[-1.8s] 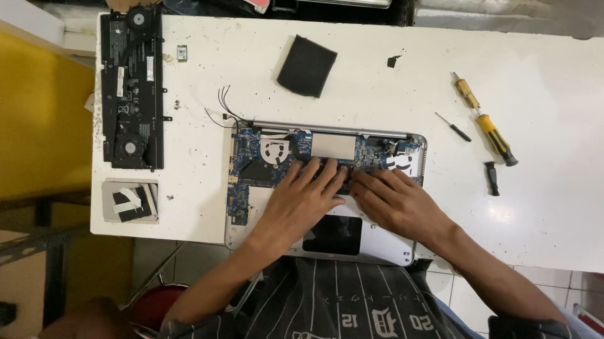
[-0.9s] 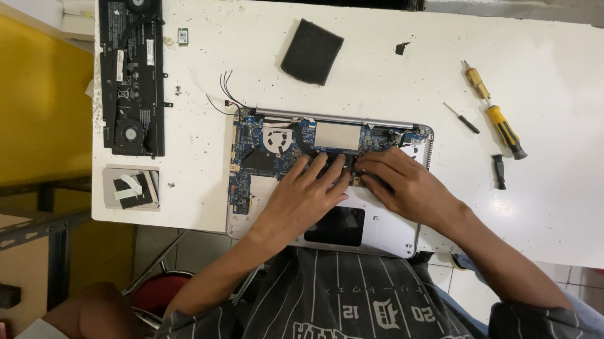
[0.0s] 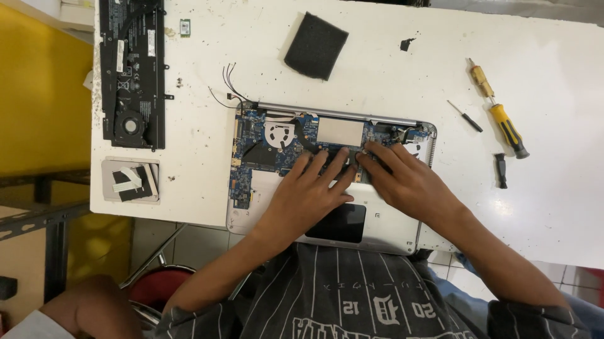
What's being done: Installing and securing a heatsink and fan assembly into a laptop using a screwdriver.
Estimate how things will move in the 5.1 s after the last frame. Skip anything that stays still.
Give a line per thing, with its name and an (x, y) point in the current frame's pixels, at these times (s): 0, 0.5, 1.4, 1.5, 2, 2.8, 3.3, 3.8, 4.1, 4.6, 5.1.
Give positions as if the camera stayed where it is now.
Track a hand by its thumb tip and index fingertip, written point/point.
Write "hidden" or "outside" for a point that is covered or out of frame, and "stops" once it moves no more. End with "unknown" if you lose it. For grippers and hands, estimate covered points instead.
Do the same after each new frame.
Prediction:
left hand: (351, 196)/(357, 168) (350, 192)/(354, 161) (308, 174)/(319, 164) (304, 170)/(313, 164) (308, 167)/(319, 162) (336, 190)/(342, 169) (336, 189)/(340, 169) (336, 190)/(341, 169) (343, 192)/(350, 167) (353, 192)/(354, 159) (351, 195)/(355, 162)
right hand: (371, 169)/(359, 161) (371, 171)/(357, 161) (351, 177)/(347, 173) (354, 176)/(350, 174) (357, 174)/(351, 166) (361, 168)/(359, 153) (357, 153)/(354, 149) (371, 169)/(363, 169) (367, 178)/(359, 171) (370, 159)/(371, 159) (369, 161)/(368, 159)

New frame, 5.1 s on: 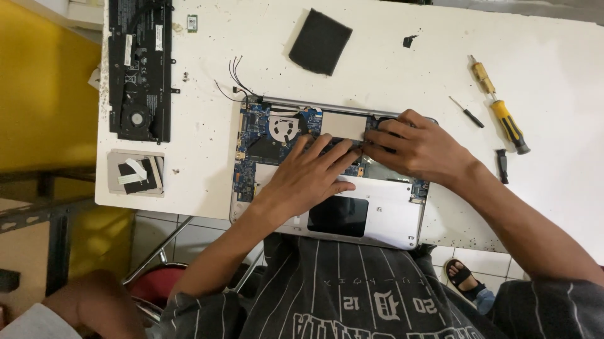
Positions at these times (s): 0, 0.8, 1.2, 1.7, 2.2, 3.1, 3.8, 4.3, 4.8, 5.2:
left hand: (354, 186)/(357, 153) (309, 164)/(326, 163) (312, 165)/(325, 163) (298, 159)/(320, 159) (324, 143)/(310, 114) (342, 150)/(312, 136) (343, 153)/(322, 132) (357, 174)/(356, 149) (357, 167)/(357, 145) (339, 166)/(343, 156)
right hand: (372, 152)/(371, 151) (369, 157)/(370, 154) (367, 164)/(366, 158) (363, 168)/(360, 164) (360, 171)/(360, 167) (365, 171)/(364, 164) (364, 174)/(362, 162) (365, 173)/(365, 157) (363, 166)/(366, 147) (383, 161)/(378, 155)

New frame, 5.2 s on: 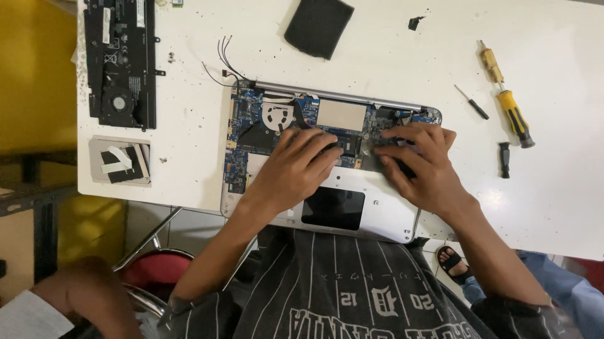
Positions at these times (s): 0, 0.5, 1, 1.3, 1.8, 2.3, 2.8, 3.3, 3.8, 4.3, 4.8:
black heatsink with two fans: (109, 29) (109, 29) (109, 29) (109, 29) (109, 29) (109, 29) (109, 29) (111, 28) (72, 42) (290, 85) (333, 131)
left hand: (334, 161)/(339, 151) (355, 188)/(368, 148) (312, 143)/(315, 136) (314, 141)/(317, 137) (319, 145)/(318, 141) (253, 108)/(253, 97) (120, 26)/outside (119, 57)/(89, 48) (49, 60)/(48, 52) (260, 87)/(271, 66) (330, 129)/(343, 112)
right hand: (382, 157)/(377, 150) (378, 161)/(373, 155) (379, 161)/(374, 156) (378, 160)/(372, 156) (385, 161)/(380, 155) (394, 152)/(390, 153) (370, 174)/(364, 172) (338, 189)/(332, 184) (351, 183)/(344, 177) (436, 154)/(424, 125) (501, 118)/(513, 107)

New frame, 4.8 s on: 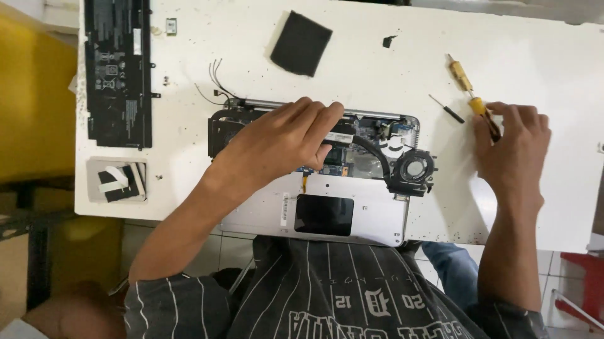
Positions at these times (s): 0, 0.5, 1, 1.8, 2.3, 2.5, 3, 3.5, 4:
black heatsink with two fans: (323, 137) (329, 148) (316, 188) (280, 197) (282, 196) (290, 193) (323, 166) (342, 140) (340, 125)
large yellow and black screwdriver: (478, 105) (473, 97) (291, 78) (144, 79) (148, 70) (201, 66) (462, 67) (488, 100) (481, 102)
left hand: (319, 134)/(329, 116) (321, 145)/(337, 131) (309, 185)/(326, 178) (273, 192)/(278, 189) (281, 196)/(283, 184) (289, 185)/(294, 179) (320, 158)/(335, 149) (342, 137)/(356, 125) (342, 122)/(351, 107)
right hand: (477, 117)/(487, 107) (495, 102)/(473, 105) (292, 92)/(287, 77) (146, 85)/(148, 80) (145, 69)/(168, 82) (199, 64)/(199, 76) (461, 75)/(470, 67) (485, 110)/(496, 100) (469, 126)/(444, 123)

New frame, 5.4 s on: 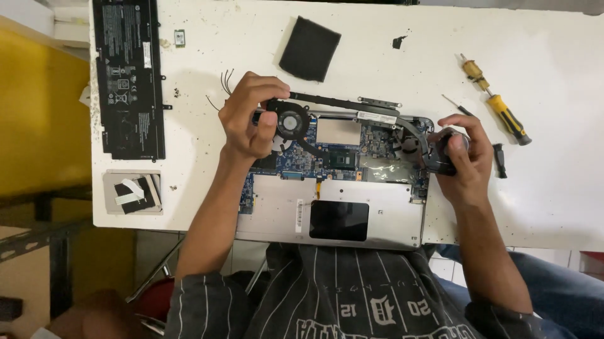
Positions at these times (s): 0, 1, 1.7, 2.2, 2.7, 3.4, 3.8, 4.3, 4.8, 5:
black heatsink with two fans: (359, 107) (361, 107) (375, 94) (373, 96) (372, 89) (345, 50) (346, 58) (342, 55) (347, 61) (345, 62)
left hand: (272, 113)/(290, 97) (274, 144)/(293, 108) (303, 116)/(306, 83) (313, 123)/(312, 95) (312, 109)/(313, 85) (278, 67)/(283, 57) (280, 71)/(288, 62) stops
right hand: (455, 137)/(443, 124) (456, 127)/(451, 124) (467, 123)/(468, 117) (461, 121)/(467, 115) (457, 118)/(459, 116) (445, 48)/(446, 69) (445, 61)/(450, 80) (422, 79)/(442, 72) (429, 75)/(443, 84) (432, 75)/(440, 81)

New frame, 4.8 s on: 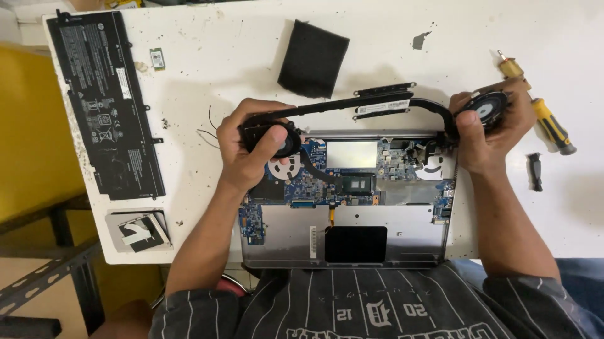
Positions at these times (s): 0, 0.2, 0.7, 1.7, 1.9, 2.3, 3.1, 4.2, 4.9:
black heatsink with two fans: (363, 102) (361, 103) (368, 108) (360, 107) (362, 109) (353, 106) (359, 151) (370, 225) (387, 217)
left hand: (281, 128)/(286, 112) (281, 129)/(287, 113) (288, 133)/(293, 118) (278, 140)/(286, 126) (276, 129)/(289, 114) (269, 125)/(271, 104) (295, 208)/(299, 155) (338, 306)/(342, 268) (421, 281)/(420, 245)
right hand: (467, 111)/(482, 112) (470, 111)/(478, 107) (481, 119)/(478, 106) (480, 124)/(473, 111) (483, 134)/(475, 111) (493, 142)/(469, 113) (456, 173)/(453, 169) (529, 201)/(504, 157) (479, 232)/(472, 227)

